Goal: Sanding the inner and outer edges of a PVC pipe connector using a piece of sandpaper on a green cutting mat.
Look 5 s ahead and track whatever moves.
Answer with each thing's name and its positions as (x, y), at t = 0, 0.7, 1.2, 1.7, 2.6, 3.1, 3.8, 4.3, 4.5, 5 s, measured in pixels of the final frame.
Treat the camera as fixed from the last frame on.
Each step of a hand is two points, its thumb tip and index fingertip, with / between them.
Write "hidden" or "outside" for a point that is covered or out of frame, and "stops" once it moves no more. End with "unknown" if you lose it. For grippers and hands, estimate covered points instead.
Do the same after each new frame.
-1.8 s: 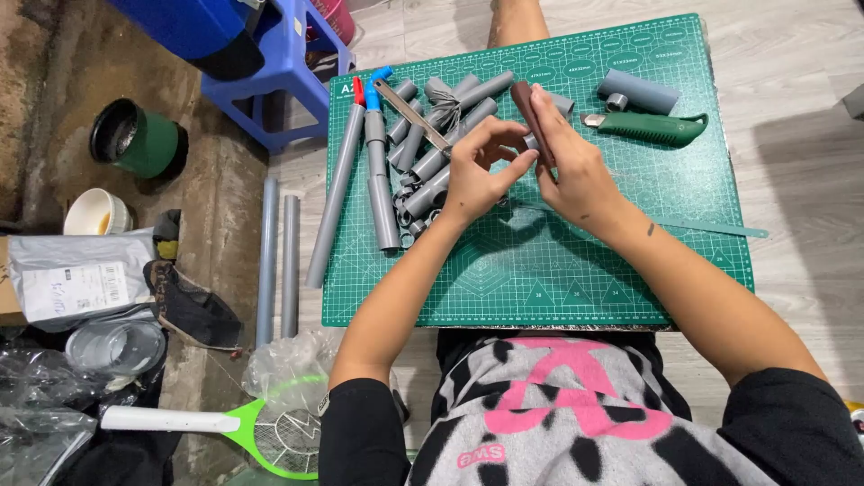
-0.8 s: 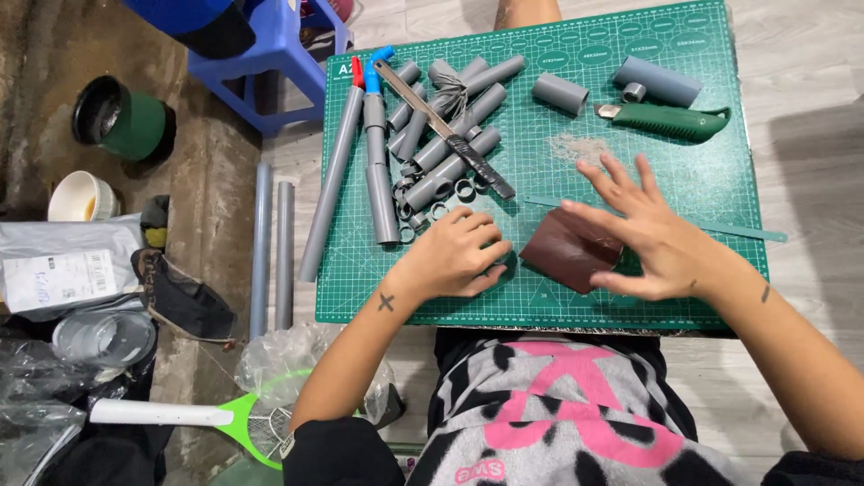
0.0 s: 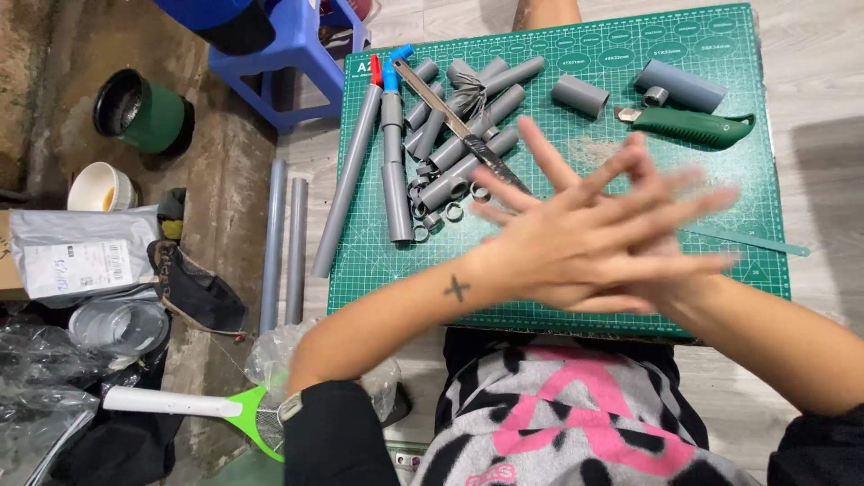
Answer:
left hand: (663, 302)/(718, 257) (594, 83)/outside (675, 171)/(708, 75) (661, 102)/(722, 36) (703, 383)/(771, 379) outside/(531, 474) outside outside outside/(506, 482) outside/(540, 482)
right hand: (688, 149)/(655, 60) outside outside/(862, 126) unknown

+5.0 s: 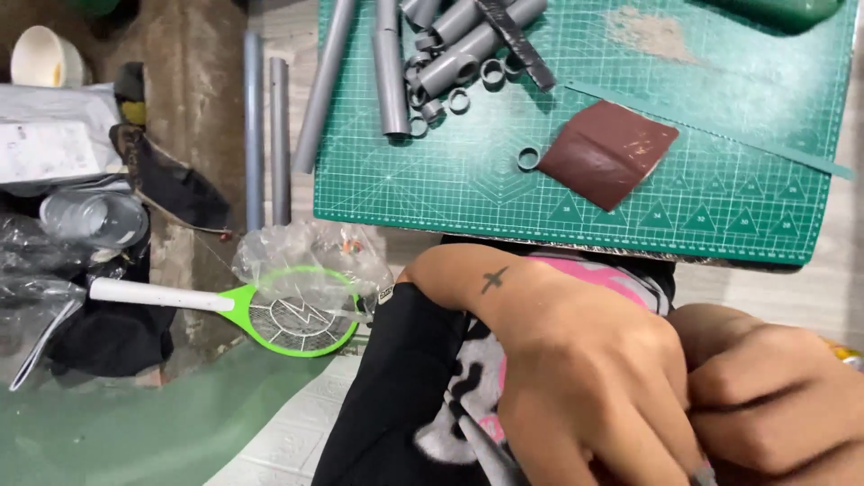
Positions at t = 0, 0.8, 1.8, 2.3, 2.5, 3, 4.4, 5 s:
reddish-brown sandpaper: (607, 154) (607, 154) (592, 119) (547, 62) (537, 63) (532, 69) (554, 55) (568, 45)
small gray PVC ring: (528, 158) (528, 158) (521, 135) (527, 49) (503, 38) (509, 51) (498, 57) (495, 53)
left hand: (613, 471)/(552, 442) (522, 179)/(533, 156) (515, 147)/(518, 117) (527, 61)/(510, 35) (498, 50)/(485, 24) (505, 61)/(493, 37) (487, 62)/(487, 44) (495, 65)/(493, 36)
right hand: (703, 477)/outside outside (594, 150)/(585, 89) (533, 78)/(540, 10) (516, 87)/(528, 8) (521, 90)/(522, 17) (548, 76)/(554, 19) (561, 71)/outside

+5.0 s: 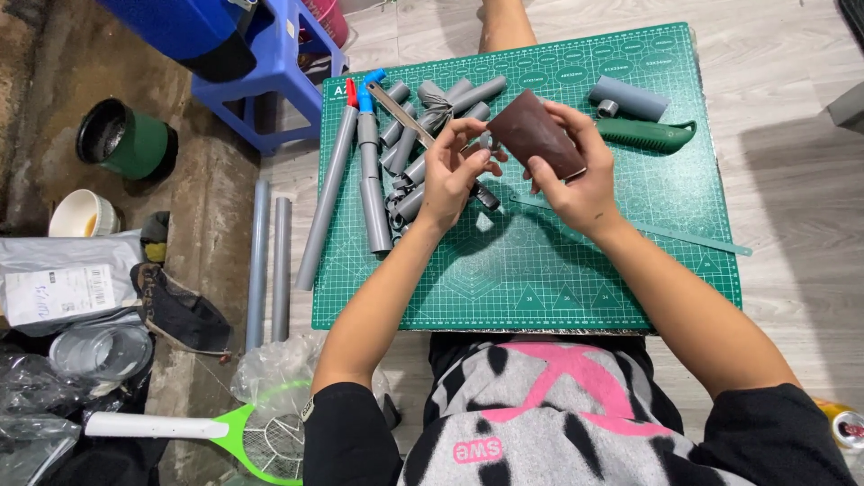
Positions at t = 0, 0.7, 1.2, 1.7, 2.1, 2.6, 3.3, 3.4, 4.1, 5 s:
reddish-brown sandpaper: (536, 136) (528, 140) (524, 141) (519, 144) (523, 148) (520, 146) (529, 153) (532, 155) (516, 146) (505, 146)
small gray PVC ring: (483, 140) (499, 141) (502, 143) (492, 135) (496, 138) (491, 139) (491, 142) (495, 147) (497, 140) (499, 140)
left hand: (485, 149)/(484, 127) (500, 154)/(490, 133) (506, 156)/(491, 136) (497, 149)/(482, 133) (503, 152)/(486, 128) (499, 151)/(484, 129) (498, 146)/(493, 135) (501, 149)/(501, 139) (503, 148)/(490, 130) (500, 150)/(492, 124)
right hand: (536, 154)/(549, 104) (521, 157)/(530, 111) (518, 159)/(528, 106) (513, 166)/(522, 111) (512, 169)/(518, 112) (507, 172)/(518, 113) (522, 151)/(545, 104) (521, 152)/(532, 119) (526, 163)/(538, 169) (514, 190)/(504, 128)

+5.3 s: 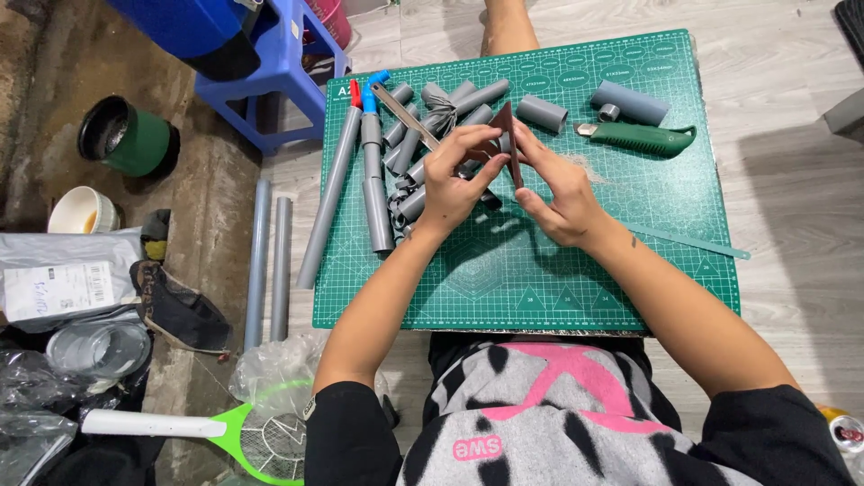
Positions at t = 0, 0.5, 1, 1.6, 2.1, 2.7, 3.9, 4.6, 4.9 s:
left hand: (507, 153)/(498, 127) (512, 162)/(505, 137) (504, 152)/(492, 129) (503, 148)/(491, 130) (502, 148)/(488, 129) (504, 147)/(489, 129) (500, 146)/(490, 127) (517, 170)/(509, 146) (504, 149)/(495, 131)
right hand: (517, 190)/(512, 127) (516, 179)/(513, 119) (506, 176)/(500, 127) (503, 181)/(503, 129) (504, 180)/(502, 129) (504, 179)/(502, 129) (515, 185)/(506, 133) stops

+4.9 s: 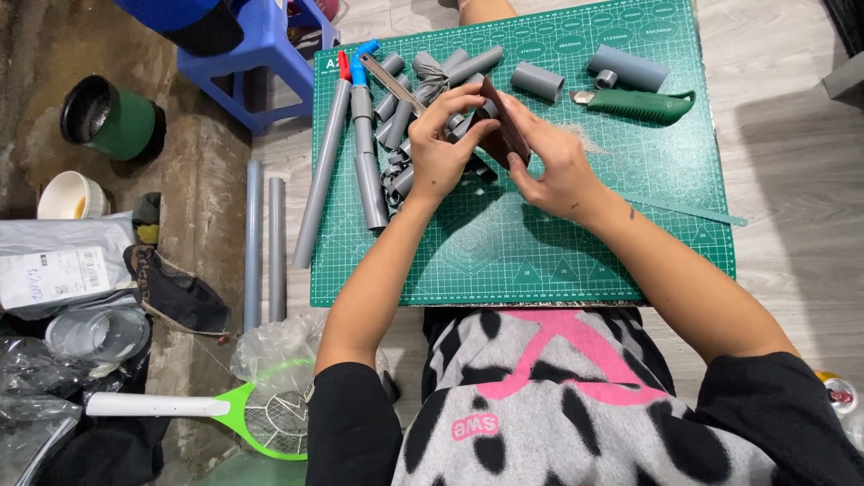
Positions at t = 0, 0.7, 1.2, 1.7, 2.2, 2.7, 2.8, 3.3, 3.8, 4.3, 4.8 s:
reddish-brown sandpaper: (504, 124) (503, 128) (503, 129) (504, 129) (518, 103) (533, 97) (526, 101) (518, 107) (505, 118) (513, 116) (519, 121)
right hand: (514, 160)/(504, 101) (515, 153)/(506, 98) (519, 152)/(508, 98) (521, 138)/(508, 95) (533, 128)/(535, 71) (550, 120)/(577, 68) (548, 122)/(565, 78) (510, 165)/(541, 80) (505, 147)/(514, 98) (521, 133)/(510, 111) (522, 144)/(536, 109)

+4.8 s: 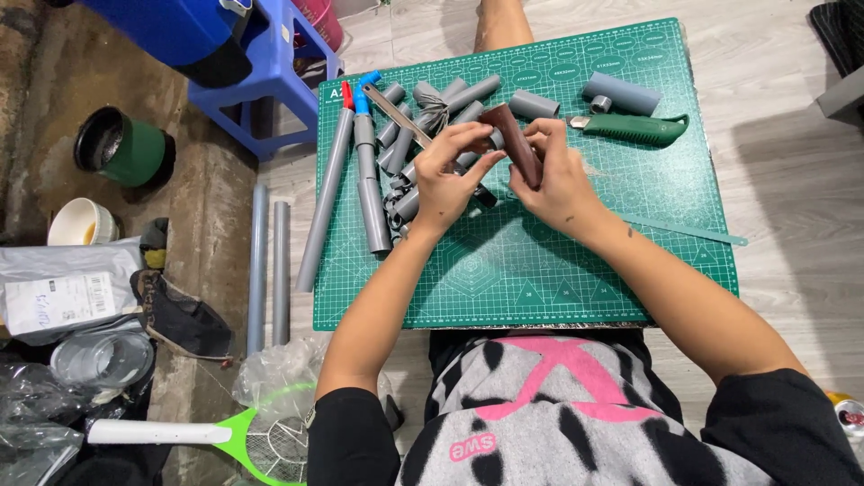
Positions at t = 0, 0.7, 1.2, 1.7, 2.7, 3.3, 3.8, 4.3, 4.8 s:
small gray PVC ring: (495, 139) (508, 152) (501, 150) (508, 158) (506, 151) (505, 155) (510, 162) (509, 160) (505, 153)
left hand: (505, 152)/(492, 128) (508, 164)/(503, 139) (503, 158)/(498, 134) (504, 172)/(508, 151) (502, 159)/(507, 139) (505, 174)/(501, 145) (514, 175)/(506, 148) (511, 171)/(504, 146) (507, 166)/(500, 138)
right hand: (518, 164)/(530, 131) (526, 167)/(524, 95) (525, 178)/(519, 106) (520, 176)/(524, 109) (530, 173)/(530, 96) (518, 176)/(525, 102) (518, 180)/(522, 99) (523, 176)/(520, 100) (522, 177)/(516, 103)

